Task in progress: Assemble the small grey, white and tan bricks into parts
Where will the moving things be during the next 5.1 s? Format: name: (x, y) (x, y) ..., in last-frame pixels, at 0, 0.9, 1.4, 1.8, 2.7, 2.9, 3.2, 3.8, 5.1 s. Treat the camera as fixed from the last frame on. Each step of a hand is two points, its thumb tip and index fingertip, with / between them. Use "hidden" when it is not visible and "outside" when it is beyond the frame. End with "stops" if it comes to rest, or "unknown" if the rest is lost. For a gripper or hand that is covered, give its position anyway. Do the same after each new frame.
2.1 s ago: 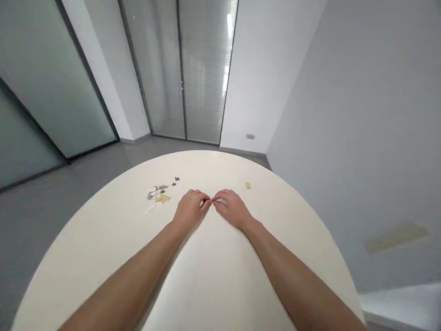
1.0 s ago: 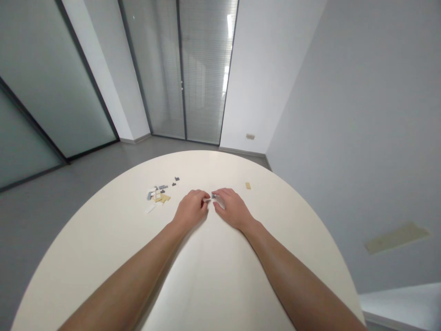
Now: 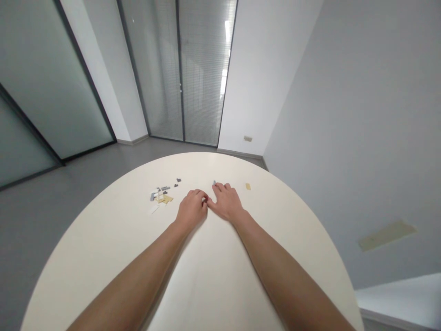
white brick piece: hidden hidden hidden hidden hidden hidden (164, 184) (175, 182) (217, 198)
left hand: (203, 202)/(208, 200) (203, 199)/(206, 198) (195, 194)/(193, 190) (182, 188)/(170, 182) (166, 191)/(166, 181) (163, 190)/(167, 181) (166, 184)/(168, 178) (178, 179)/(179, 176) (214, 198)/(216, 198)
right hand: (208, 197)/(212, 187) (220, 206)/(216, 198) (219, 205)/(215, 198) (219, 205)/(216, 198) (219, 205)/(216, 198) (220, 205)/(216, 198) (219, 206)/(216, 198) (219, 206)/(216, 198) (220, 199)/(218, 201)

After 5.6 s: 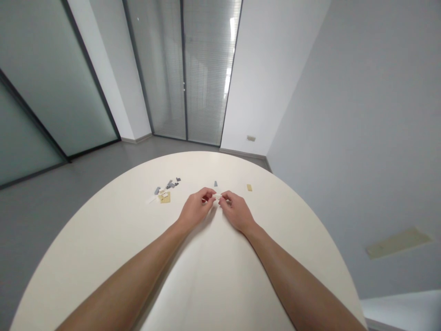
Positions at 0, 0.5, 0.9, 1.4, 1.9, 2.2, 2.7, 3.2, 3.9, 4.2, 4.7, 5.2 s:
right hand: (221, 199)/(218, 200) (221, 199)/(219, 194) (219, 199)/(218, 194) (220, 198)/(218, 193) (220, 198)/(216, 192) (219, 199)/(215, 191) (219, 200)/(213, 192) (220, 198)/(216, 194) stops

